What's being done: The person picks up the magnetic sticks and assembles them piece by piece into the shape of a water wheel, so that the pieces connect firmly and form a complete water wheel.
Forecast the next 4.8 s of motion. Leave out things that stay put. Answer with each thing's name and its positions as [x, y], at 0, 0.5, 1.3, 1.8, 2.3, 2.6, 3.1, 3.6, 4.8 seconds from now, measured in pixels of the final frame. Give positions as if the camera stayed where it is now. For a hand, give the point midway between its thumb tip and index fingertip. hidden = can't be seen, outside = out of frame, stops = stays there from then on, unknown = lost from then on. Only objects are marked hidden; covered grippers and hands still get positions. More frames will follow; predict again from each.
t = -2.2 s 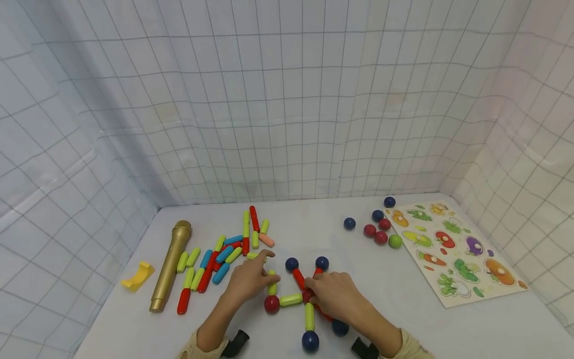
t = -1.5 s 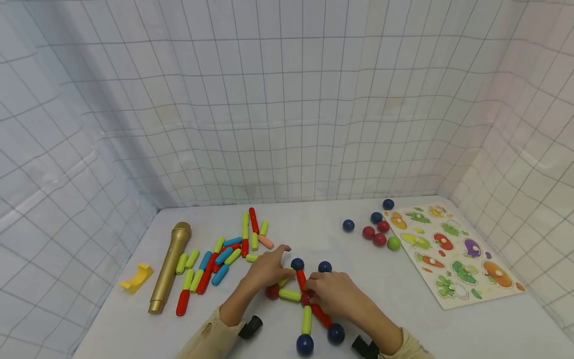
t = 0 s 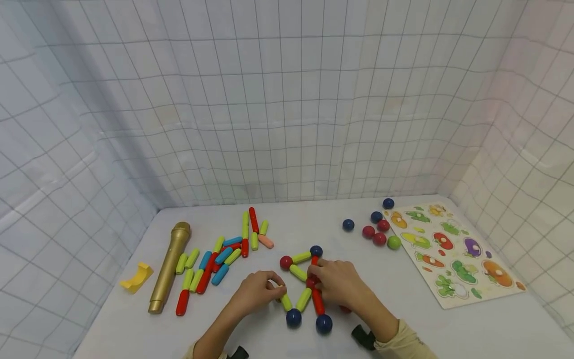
lime green magnetic stick: [301, 257] [303, 259] [305, 259] [317, 259] [318, 259] [318, 259] [319, 260] hidden hidden
lime green magnetic stick: [285, 300] [282, 285] [284, 279] [290, 264] [291, 264] [291, 265] [293, 267] [296, 267] [320, 264]
blue magnetic stick: [220, 275] [220, 275] [222, 271] [223, 269] [270, 288] [282, 306] [277, 293] [279, 292] [293, 265]
left hand: [277, 287] [274, 266] [220, 260] [214, 270] [263, 281] [274, 298] [266, 284] [270, 279] [232, 250]

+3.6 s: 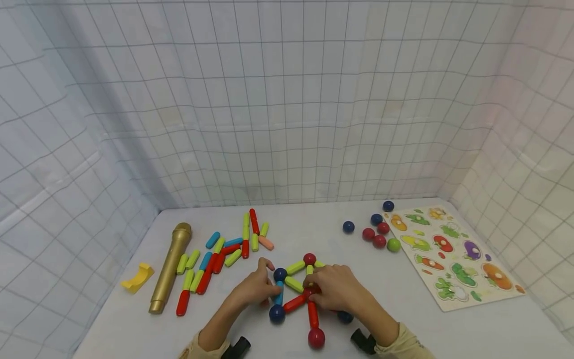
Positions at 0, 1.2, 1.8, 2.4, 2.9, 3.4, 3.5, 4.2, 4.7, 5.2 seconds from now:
lime green magnetic stick: hidden hidden hidden hidden [337, 311] [335, 315] [333, 317] [324, 323] stops
lime green magnetic stick: [296, 267] [320, 265] [320, 264] [320, 264] hidden hidden hidden hidden hidden hidden
blue magnetic stick: [279, 293] [294, 266] [295, 266] [295, 265] [303, 262] [310, 262] [314, 262] [321, 263] stops
lime green magnetic stick: [233, 257] hidden [270, 296] [278, 295] [279, 281] [283, 273] [286, 270] [295, 264] stops
red magnetic stick: [246, 249] [246, 249] [246, 249] [246, 249] [246, 249] hidden hidden hidden [270, 279] [274, 289]
left hand: [270, 280] [233, 251] [264, 286] [270, 273] [275, 264] [241, 243] [241, 244] [244, 244] [263, 275] [265, 276]

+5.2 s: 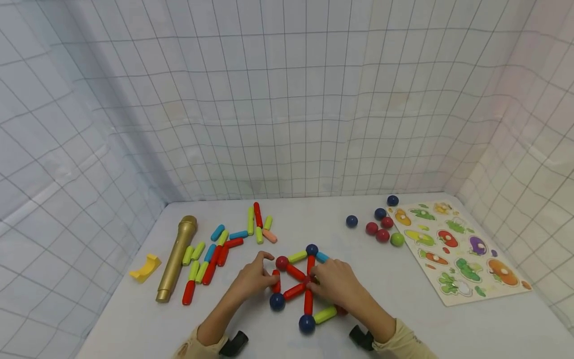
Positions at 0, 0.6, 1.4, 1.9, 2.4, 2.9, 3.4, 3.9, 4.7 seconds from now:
lime green magnetic stick: [325, 314] [309, 320] [308, 318] [301, 308] [301, 308] [301, 308] [302, 307] [302, 311] [302, 318]
lime green magnetic stick: [297, 256] [309, 255] [310, 256] [324, 252] [325, 253] [325, 251] [324, 252] [316, 251] [303, 254]
red magnetic stick: [276, 281] [284, 268] [285, 266] [296, 255] [297, 255] [297, 254] [296, 254] [290, 258] [278, 266]
peach magnetic stick: [269, 235] [269, 232] [269, 228] [273, 270] [283, 280] [282, 279] [284, 280] [280, 285] [273, 296]
left hand: [268, 269] [272, 245] [264, 229] [266, 263] [275, 265] [278, 265] [280, 267] [272, 268] [251, 234]

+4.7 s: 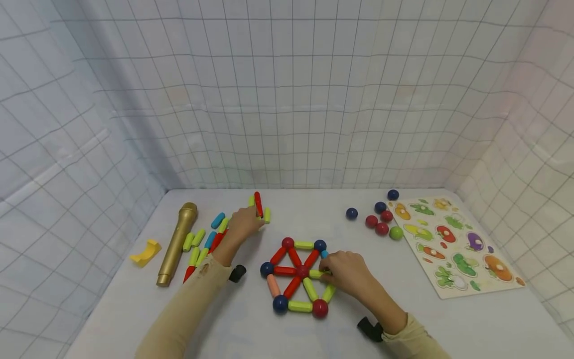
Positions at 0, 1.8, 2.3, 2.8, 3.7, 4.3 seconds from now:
green magnetic ball: [396, 232] [396, 232] [394, 231] [361, 227] [302, 256] [301, 255]
left hand: [251, 224] [296, 272] stops

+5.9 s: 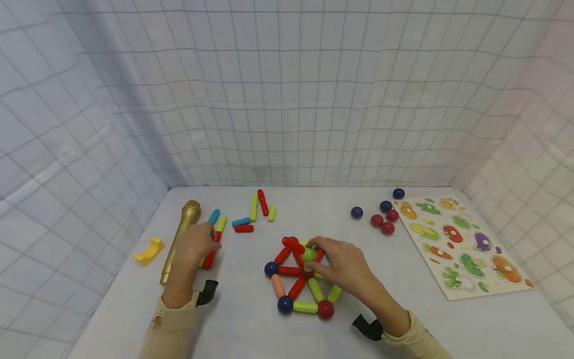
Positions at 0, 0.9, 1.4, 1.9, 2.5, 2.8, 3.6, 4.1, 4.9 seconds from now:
red magnetic stick: [209, 260] [230, 242] [241, 232] [270, 261] stops
red magnetic ball: [387, 228] [387, 228] [387, 228] [387, 228] [387, 228] [378, 225] [359, 218] [271, 239] [266, 250]
left hand: [213, 244] [205, 252] [235, 240] [263, 262] stops
right hand: [298, 256] [298, 258] [297, 258] [297, 258] [297, 255] [332, 228] [345, 220] [264, 242] [267, 248]

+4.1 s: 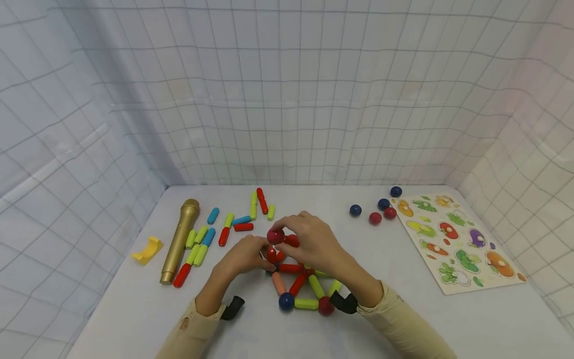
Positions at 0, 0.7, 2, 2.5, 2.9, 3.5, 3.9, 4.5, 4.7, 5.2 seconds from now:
magnetic stick-and-ball wheel: [307, 270] [306, 271] [311, 262] stops
lime green magnetic stick: [307, 304] [306, 305] [307, 292] stops
lime green magnetic stick: [335, 288] [336, 289] [283, 269] stops
peach magnetic stick: [279, 283] [278, 284] [289, 242] stops
red magnetic stick: [291, 240] [287, 248] [307, 225] stops
red magnetic stick: [272, 255] [271, 258] [301, 222] stops
red magnetic ball: [275, 236] [270, 248] [303, 211] stops
red magnetic stick: [224, 236] [224, 236] hidden hidden hidden [298, 235] stops
red magnetic stick: [244, 226] [244, 226] [244, 226] [244, 226] [244, 226] [244, 226] [244, 226] [245, 236] [266, 234] [283, 241]
left hand: [265, 263] [266, 262] [241, 226] [210, 233] unknown
right hand: [267, 240] [270, 246] [305, 243] stops

